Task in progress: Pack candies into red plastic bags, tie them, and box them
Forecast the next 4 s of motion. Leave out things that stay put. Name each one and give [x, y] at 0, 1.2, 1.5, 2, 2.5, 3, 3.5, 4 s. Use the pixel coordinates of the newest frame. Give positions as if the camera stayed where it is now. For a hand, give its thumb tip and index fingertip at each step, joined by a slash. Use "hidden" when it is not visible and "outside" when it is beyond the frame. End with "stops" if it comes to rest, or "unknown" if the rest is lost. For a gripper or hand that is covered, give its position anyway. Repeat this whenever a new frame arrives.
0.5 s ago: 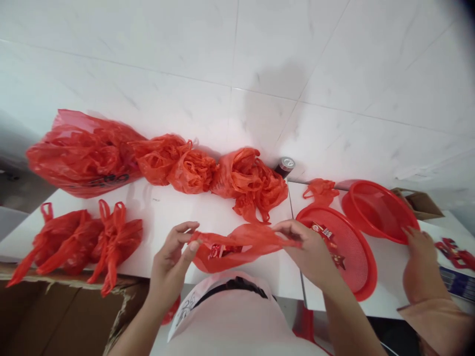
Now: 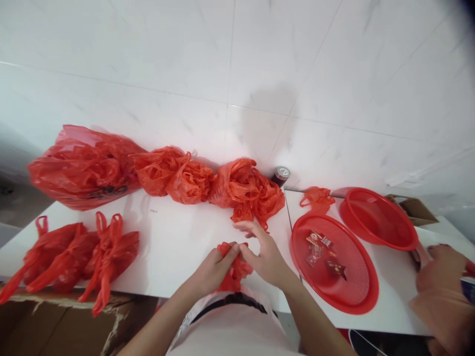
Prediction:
red plastic bag with candies: [233, 267] [235, 252] [232, 251] [239, 282] [242, 286] [237, 286] [205, 270] [138, 274]
left hand: [242, 250]/[245, 265] [220, 244]/[228, 244] [206, 257]/[214, 266] [231, 264]/[241, 260] [230, 275]/[241, 267] [214, 272]/[227, 270] [174, 266]/[176, 285] [136, 291]/[134, 291]
right hand: [242, 251]/[233, 236] [266, 230]/[260, 240] [285, 224]/[285, 231] [250, 267]/[248, 267] [252, 251]/[259, 264] [259, 246]/[266, 258] [227, 232]/[238, 241] [212, 241]/[220, 246]

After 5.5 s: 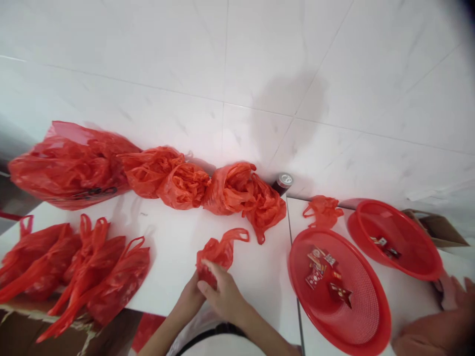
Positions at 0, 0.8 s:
empty red plastic bag: [216, 256] [225, 269]
left hand: [211, 282]/[211, 266] [184, 264]/[182, 260]
right hand: [205, 281]/[205, 259] [239, 289]/[238, 269]

